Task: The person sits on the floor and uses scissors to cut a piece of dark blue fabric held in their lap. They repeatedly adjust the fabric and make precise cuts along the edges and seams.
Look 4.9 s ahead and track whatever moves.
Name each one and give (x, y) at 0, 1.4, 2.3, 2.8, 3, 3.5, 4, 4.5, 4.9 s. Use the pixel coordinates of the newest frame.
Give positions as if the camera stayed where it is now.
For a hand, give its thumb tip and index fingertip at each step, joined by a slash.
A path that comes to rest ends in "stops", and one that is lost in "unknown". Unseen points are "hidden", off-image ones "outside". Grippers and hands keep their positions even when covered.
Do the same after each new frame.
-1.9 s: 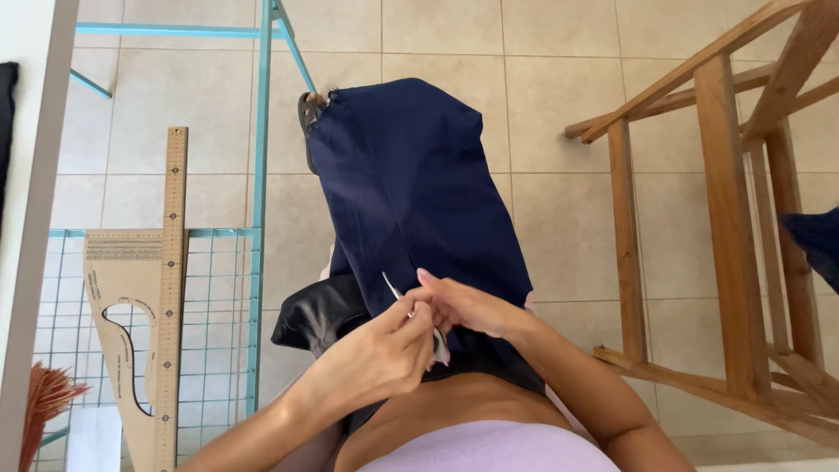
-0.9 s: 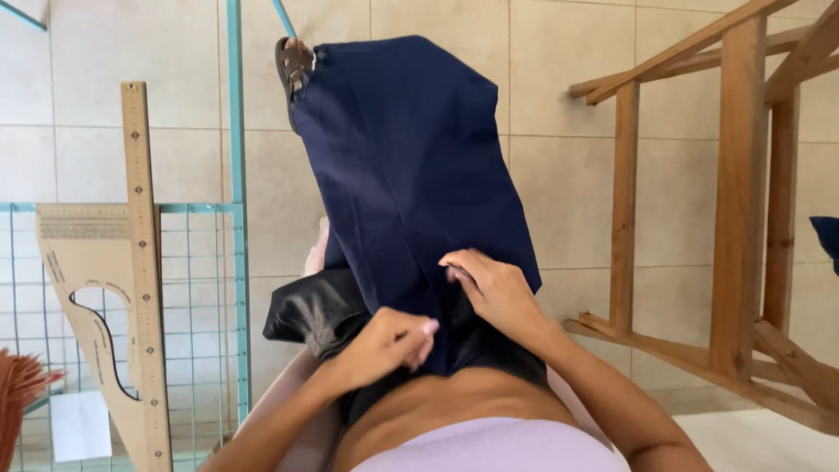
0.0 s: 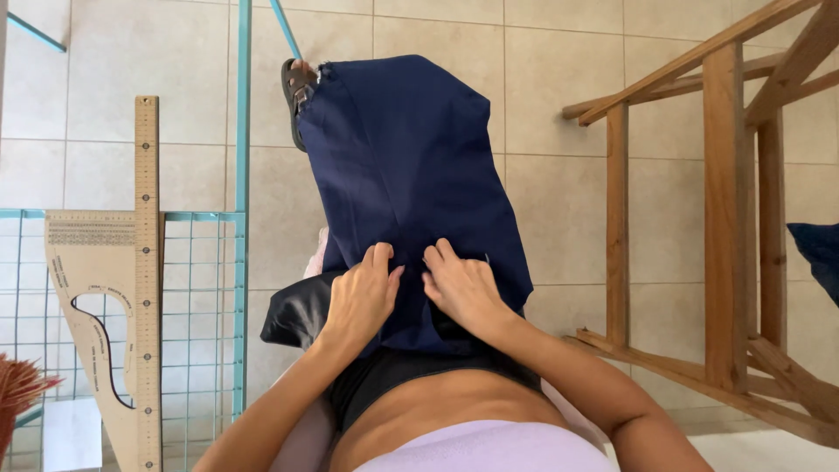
small metal scissors: (485, 262) (488, 154) (473, 236) (453, 241) (463, 268) stops
dark blue garment with black lining: (409, 210) (403, 169) (399, 161) stops
left hand: (399, 269)/(390, 257) (428, 210)/(422, 213) (426, 229)/(424, 226) (423, 239)/(422, 234) (427, 238)/(428, 235) stops
right hand: (425, 278)/(430, 262) (457, 159)/(454, 157) (460, 217)/(441, 246) (456, 247)/(427, 242) (452, 289)/(458, 276) stops

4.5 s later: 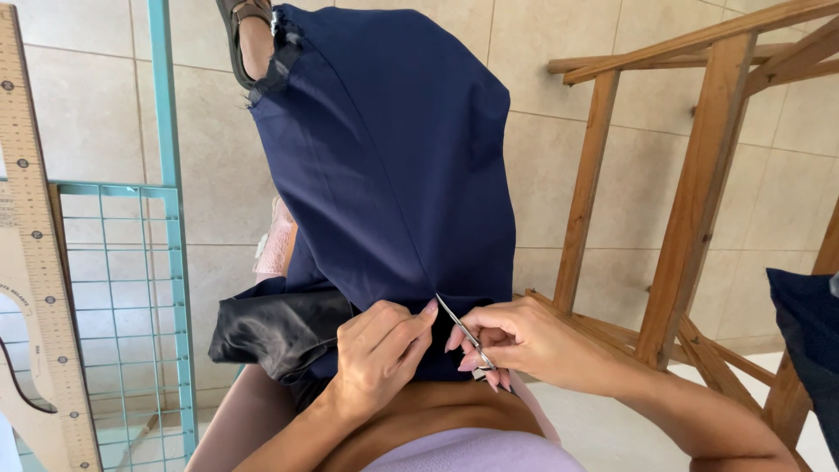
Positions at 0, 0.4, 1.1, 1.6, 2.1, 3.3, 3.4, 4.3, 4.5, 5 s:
small metal scissors: (472, 340) (473, 339) (491, 293) (491, 271) (495, 263) (475, 332) (474, 330) (477, 330) stops
left hand: (427, 313)/(432, 310) (430, 314)/(433, 311) (430, 315)/(435, 313) (423, 305)/(426, 306) (430, 300)/(432, 296) (439, 306)/(442, 296) (441, 306)/(442, 297) (443, 310)/(447, 306) stops
right hand: (458, 363)/(457, 358) (461, 368)/(456, 356) (453, 314)/(492, 310) (463, 281)/(481, 276) (463, 283)/(476, 270) (448, 355)/(467, 330) (447, 356)/(466, 330) (443, 351)/(465, 339) (445, 357)/(474, 352) (445, 353)/(474, 351)

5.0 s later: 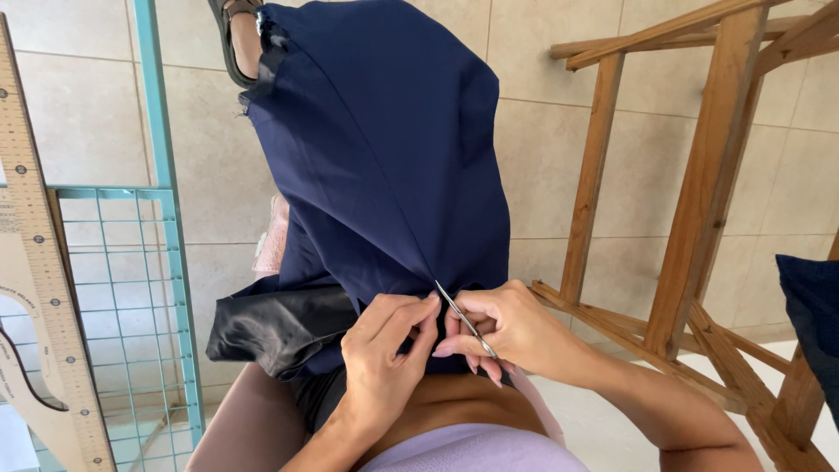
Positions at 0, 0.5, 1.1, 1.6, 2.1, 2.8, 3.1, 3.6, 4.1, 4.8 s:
small metal scissors: (471, 328) (480, 324) (485, 298) (497, 273) (488, 285) (532, 251) (525, 253) (527, 227) (480, 212) (512, 319)
dark blue garment with black lining: (388, 184) (389, 185) (389, 188) (390, 188) (393, 189) stops
left hand: (435, 308)/(436, 303) (436, 310)/(439, 305) (430, 307)/(434, 303) (422, 298)/(426, 300) (410, 295)/(427, 267) (472, 296)/(448, 296) (470, 302)/(452, 283) (446, 302)/(446, 300) (432, 303)/(425, 309) (448, 301)/(413, 291)
right hand: (433, 351)/(463, 348) (444, 359)/(470, 346) (449, 312)/(460, 292) (465, 290)/(473, 276) (471, 280)/(473, 287) (493, 245)/(497, 245) (483, 258)/(483, 254) (476, 234)/(482, 228) (437, 225)/(447, 212) (472, 324)/(481, 319)

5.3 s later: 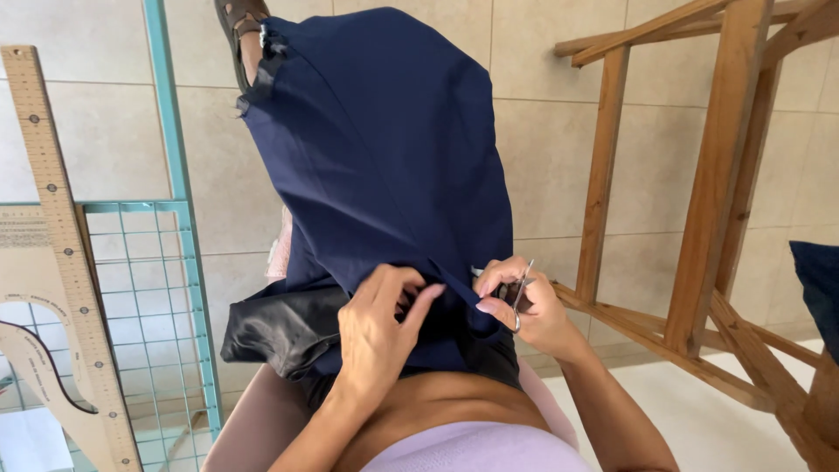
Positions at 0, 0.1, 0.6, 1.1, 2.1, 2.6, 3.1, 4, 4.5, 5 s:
small metal scissors: (518, 292) (517, 289) (511, 299) (514, 250) (484, 101) (474, 85) (542, 224) (482, 228) (461, 216) (458, 209)
dark blue garment with black lining: (385, 191) (383, 191) (401, 203) (385, 199) (422, 256) (447, 244) (432, 225) (414, 216) (406, 213) (402, 207)
left hand: (437, 284)/(420, 289) (442, 288)/(405, 259) (399, 194)/(393, 97) (306, 82)/(302, 79) (316, 285)/(316, 329) (432, 328)/(389, 237) (454, 202)/(454, 184) (400, 103)/(420, 122) (365, 111)/(402, 122) (360, 112)/(397, 117)
right hand: (481, 301)/(486, 291) (479, 297)/(487, 287) (504, 311)/(497, 288) (494, 246)/(511, 232) (458, 133)/(460, 124) (458, 84)/(447, 119) (509, 201)/(511, 193) (456, 238)/(441, 204) (435, 230)/(427, 229) (432, 219)/(424, 221)

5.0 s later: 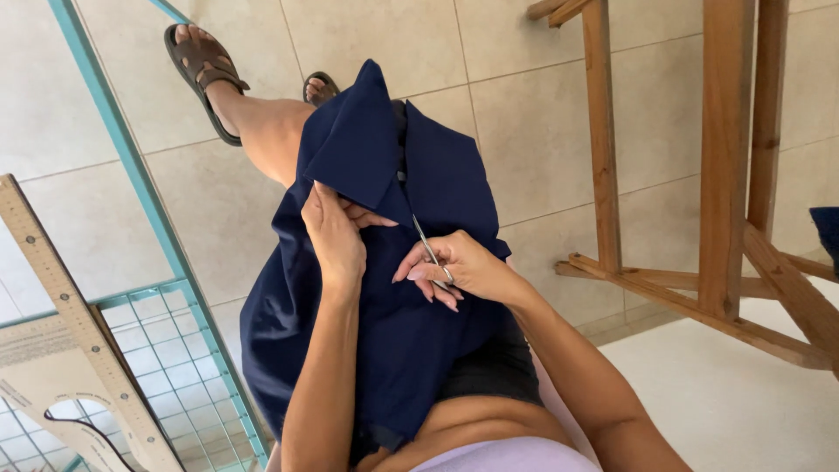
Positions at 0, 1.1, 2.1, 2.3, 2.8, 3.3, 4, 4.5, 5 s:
small metal scissors: (434, 258) (429, 249) (431, 241) (428, 248) (414, 248) (409, 244) stops
left hand: (316, 181)/(356, 173) (310, 189)/(347, 183) (295, 199)/(321, 192) (289, 197)/(316, 190) (286, 196)/(315, 191) (285, 200)/(316, 197) (282, 204)/(315, 202) (360, 188)/(360, 202) (339, 196)/(366, 212)
right hand: (409, 276)/(402, 278) (403, 269)/(402, 271) (408, 263)/(407, 271) (407, 272)/(406, 279) (390, 271)/(394, 282) (386, 266)/(391, 278) (381, 257)/(386, 270) (380, 252)/(386, 265) (384, 257)/(387, 271)

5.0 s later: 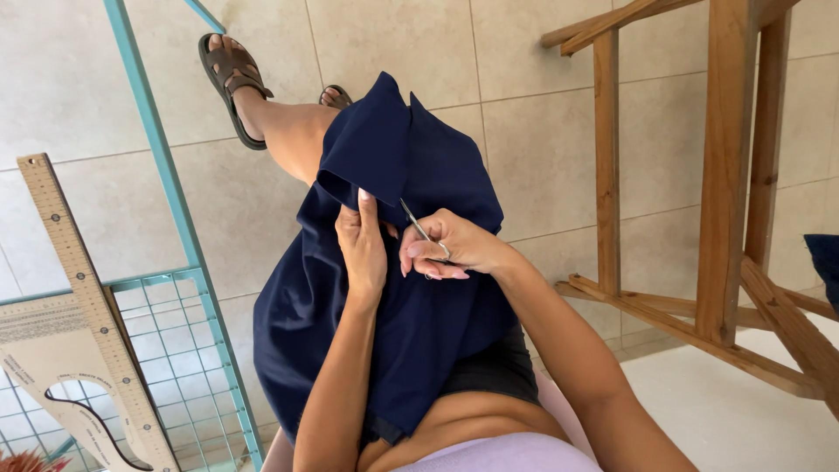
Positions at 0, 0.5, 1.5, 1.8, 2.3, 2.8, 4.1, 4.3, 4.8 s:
small metal scissors: (426, 237) (427, 242) (430, 183) (439, 194) (462, 185) (431, 266) (399, 166) (418, 166) (478, 238)
dark blue garment with black lining: (391, 265) (389, 265) (391, 260) (390, 260) (396, 265) (394, 270) (395, 278) stops
left hand: (362, 193)/(386, 210) (360, 194)/(380, 207) (372, 200)/(386, 221) (370, 204)/(385, 227) (374, 204)/(388, 224) (395, 217)/(393, 224) (415, 220)/(407, 213) (403, 219)/(399, 217) (404, 243)/(409, 247)
right hand: (403, 252)/(404, 265) (402, 259)/(403, 263) (404, 212)/(403, 184) (416, 218)/(423, 203) (434, 197)/(444, 149) (402, 295)/(419, 271) (365, 178)/(333, 131) (373, 180)/(358, 156) (443, 262)/(449, 243)

